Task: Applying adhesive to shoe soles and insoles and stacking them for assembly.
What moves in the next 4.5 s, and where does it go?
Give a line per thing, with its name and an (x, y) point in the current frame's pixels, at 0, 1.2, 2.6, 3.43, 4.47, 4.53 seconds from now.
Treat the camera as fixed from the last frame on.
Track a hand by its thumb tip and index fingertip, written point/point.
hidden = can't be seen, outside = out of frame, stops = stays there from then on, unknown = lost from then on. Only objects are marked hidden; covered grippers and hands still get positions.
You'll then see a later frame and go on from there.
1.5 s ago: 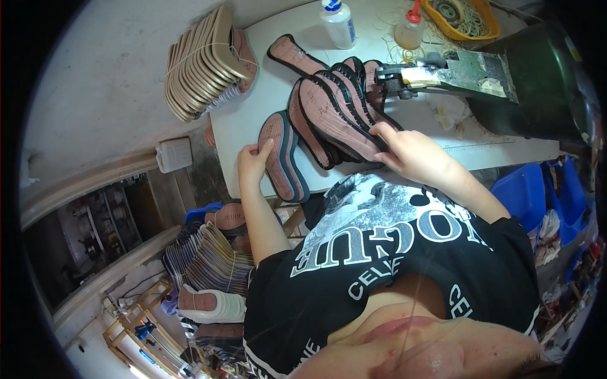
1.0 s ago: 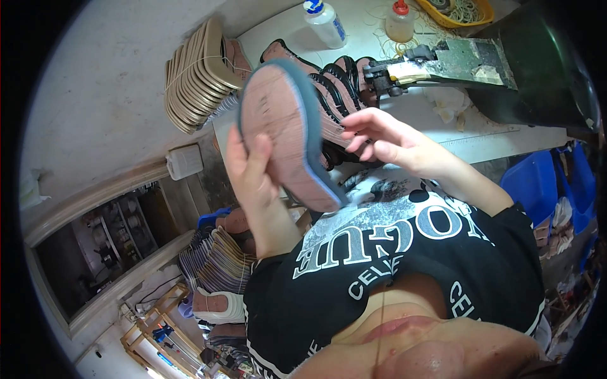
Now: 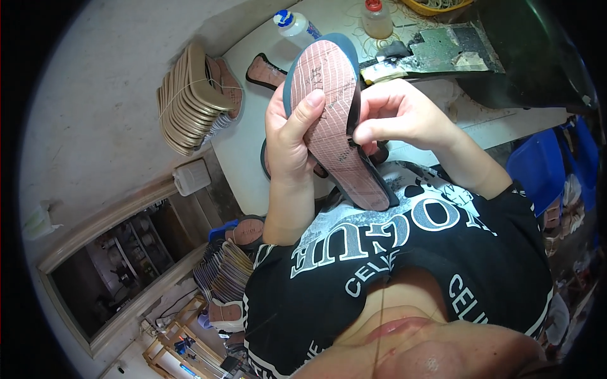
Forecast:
pink insole with black edging: (334, 123) (380, 95) (355, 66) (356, 76) (346, 125) (352, 126)
white bottle with blue cap: (299, 28) (299, 28) (295, 6) (306, 20) stops
left hand: (313, 92)/(318, 71) (344, 44)/(346, 40) (310, 23)/(293, 13) (360, 72)/(350, 60) (368, 85)/(349, 94) (369, 81)/(353, 95)
right hand: (353, 137)/(364, 137) (412, 145)/(406, 157) (394, 99)/(370, 111) (385, 87)/(361, 98) (385, 72)/(371, 87) (384, 71)/(371, 85)

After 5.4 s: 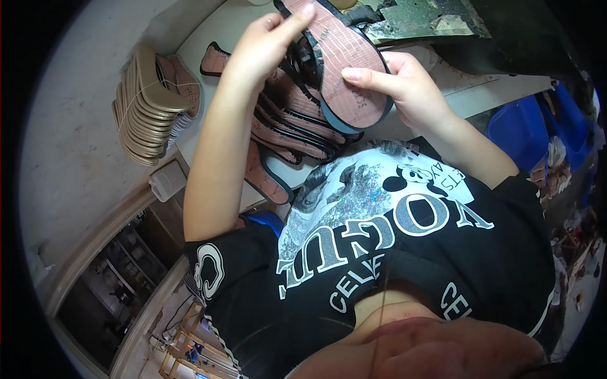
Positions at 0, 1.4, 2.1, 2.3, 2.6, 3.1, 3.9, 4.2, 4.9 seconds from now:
pink insole with black edging: (341, 59) (301, 57) (327, 83) (334, 80) (334, 71) (292, 73) (273, 135) (281, 114) (218, 122)
left hand: (318, 11)/(303, 32) (309, 47)/(299, 37) (329, 45)/(318, 69) (327, 59)/(307, 85) (316, 44)/(294, 75) (258, 42)/(273, 48) (285, 85)/(316, 102) (260, 93)/(276, 82) (267, 130)/(272, 108)
right hand: (349, 78)/(341, 76) (351, 46)/(325, 73) (331, 83)/(324, 61) (339, 81)/(333, 77) (363, 104)/(354, 104) (330, 118)/(330, 122) (302, 95)/(304, 80) (305, 83)/(287, 57) (303, 124)/(278, 96)

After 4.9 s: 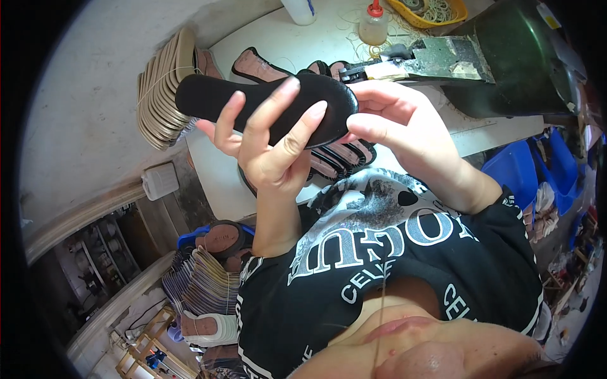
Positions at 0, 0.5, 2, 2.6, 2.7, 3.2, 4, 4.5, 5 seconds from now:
pink insole with black edging: (268, 107) (272, 73) (252, 76) (248, 85) (246, 85) (238, 100) (281, 114) (273, 145) (288, 138)
left hand: (304, 131)/(321, 108) (283, 99)/(281, 85) (265, 92)/(294, 92) (246, 101)/(286, 116) (247, 98)/(283, 116) (242, 109)/(286, 125) (241, 135)/(243, 89) (317, 157)/(266, 127) (320, 143)/(281, 135)
right hand: (352, 125)/(332, 98) (329, 133)/(314, 132) (334, 143)/(328, 139) (334, 143)/(325, 109) (336, 143)/(331, 110) (330, 147)/(333, 123) (326, 124)/(306, 103) (321, 129)/(304, 133) (339, 120)/(326, 108)

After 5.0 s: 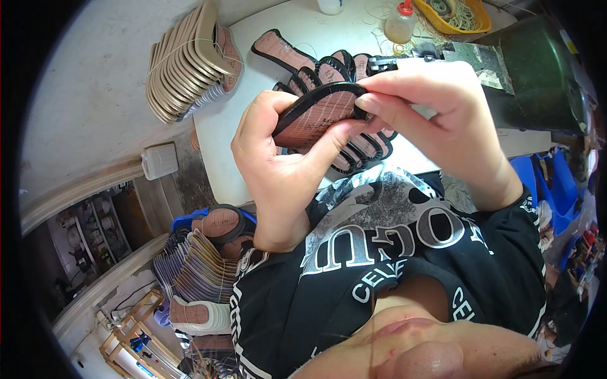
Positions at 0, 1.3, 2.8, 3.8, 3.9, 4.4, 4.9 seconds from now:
pink insole with black edging: (318, 116) (327, 108) (339, 105) (398, 105) (397, 100) (364, 103) (315, 133)
left hand: (349, 126)/(309, 113) (364, 115)/(315, 107) (340, 99)/(324, 84) (398, 68)/(370, 89) (398, 67)/(368, 88) (323, 38)/(343, 64) (205, 136)/(236, 121)
right hand: (375, 105)/(363, 90) (373, 94)/(352, 74) (375, 106)/(359, 87) (410, 111)/(402, 127) (406, 122)/(403, 131) (381, 132)/(378, 138) (329, 148)/(337, 141)

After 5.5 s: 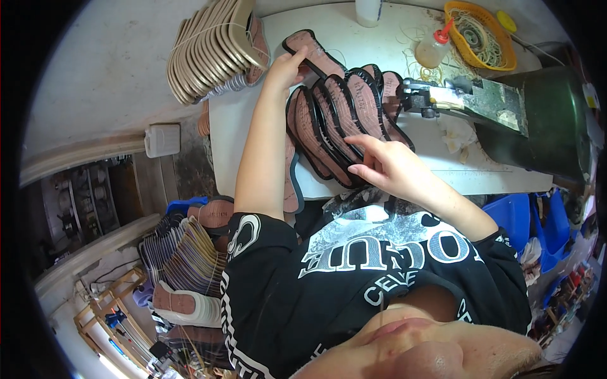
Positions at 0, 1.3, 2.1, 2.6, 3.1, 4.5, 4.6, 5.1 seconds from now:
pink insole with black edging: (319, 59) (448, 109) (436, 85) (405, 111) (403, 112) (341, 124) (339, 130) (351, 133)
pink insole with black edging: (291, 175) (291, 175) (291, 175) (291, 175) (291, 175) (291, 175) (288, 167) (323, 128)
left hand: (305, 49)/(304, 55) (408, 78)/(393, 63) (407, 36)/(381, 36) (357, 51)/(392, 58) (369, 82)/(371, 69) (278, 111)/(285, 103) (276, 141)/(256, 137) (295, 134)/(274, 117)
right hand: (355, 172)/(350, 143) (428, 171)/(417, 183) (436, 121)/(422, 147) (430, 164)/(419, 167) (416, 140)/(407, 139) (366, 176)/(363, 164) (366, 171)/(366, 146) (371, 178)/(367, 143)

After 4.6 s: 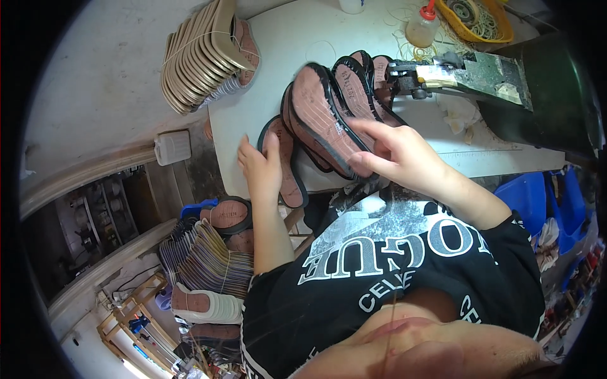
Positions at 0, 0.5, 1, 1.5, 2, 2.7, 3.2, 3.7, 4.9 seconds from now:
pink insole with black edging: (284, 163) (295, 124) (415, 126) (412, 99) (423, 88) (425, 96) (427, 78) (420, 70) (398, 74)
left hand: (273, 139)/(255, 137) (283, 131)/(263, 117) (374, 61)/(398, 61) (397, 72)/(385, 54) (389, 30)/(384, 31) (391, 39)/(387, 40) (387, 22)/(386, 32) (407, 68)/(414, 39) (408, 61)/(388, 63)
right hand: (361, 160)/(360, 134) (364, 168)/(358, 132) (444, 114)/(407, 108) (424, 118)/(420, 128) (441, 152)/(424, 159) (440, 154)/(425, 161) (438, 126)/(417, 139) (426, 86)/(401, 100) (427, 73)/(399, 77)

